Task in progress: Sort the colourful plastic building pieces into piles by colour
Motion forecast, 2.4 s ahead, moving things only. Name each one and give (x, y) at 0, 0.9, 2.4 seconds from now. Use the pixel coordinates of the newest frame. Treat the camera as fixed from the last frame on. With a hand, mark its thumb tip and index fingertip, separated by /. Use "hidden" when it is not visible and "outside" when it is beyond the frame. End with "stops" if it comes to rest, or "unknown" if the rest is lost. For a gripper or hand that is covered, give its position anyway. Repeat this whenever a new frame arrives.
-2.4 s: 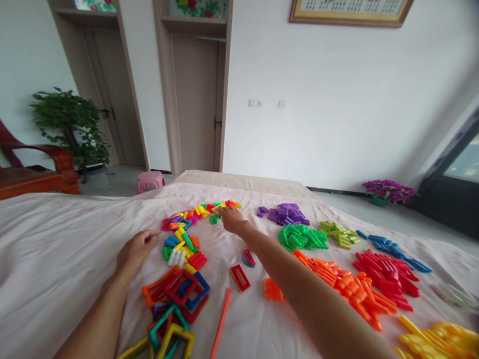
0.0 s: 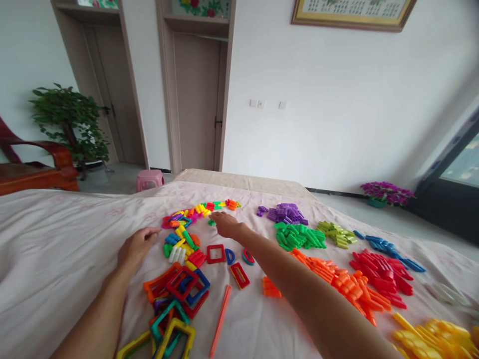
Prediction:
green ribbed building piece: (212, 222) (277, 228) hidden
orange ribbed building piece: (196, 240) (196, 240) (210, 236)
right hand: (219, 226)/(210, 221) (280, 223)/(277, 223) (216, 236)/(216, 236)

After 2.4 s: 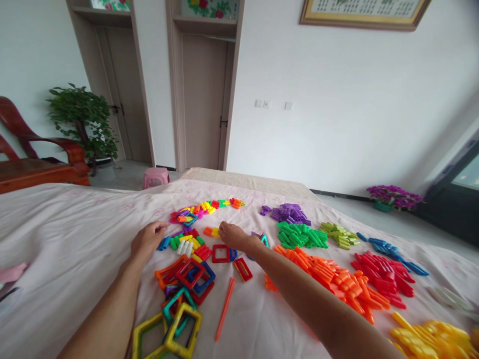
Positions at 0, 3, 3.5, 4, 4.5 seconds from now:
yellow ribbed building piece: (208, 231) (229, 237) stops
right hand: (221, 233)/(221, 232) (313, 212)/(308, 220) unknown

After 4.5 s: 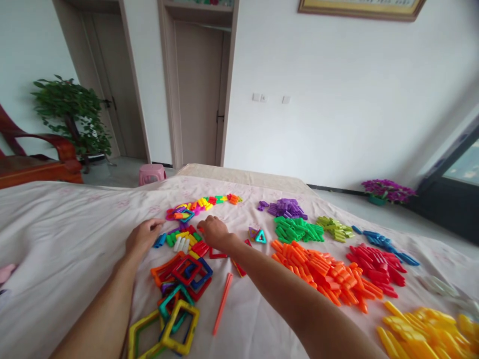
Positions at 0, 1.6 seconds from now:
right hand: (204, 234)/(199, 228) (185, 235)/(192, 232)

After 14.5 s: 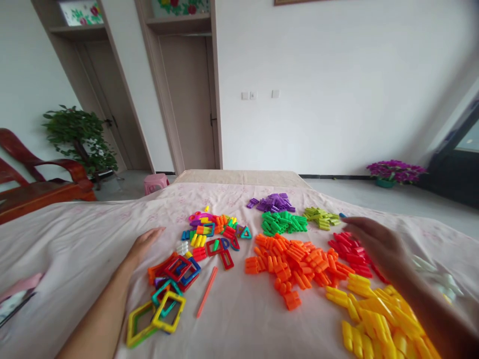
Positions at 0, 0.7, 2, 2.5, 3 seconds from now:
lime ribbed building piece: (232, 221) hidden (247, 208) hidden hidden

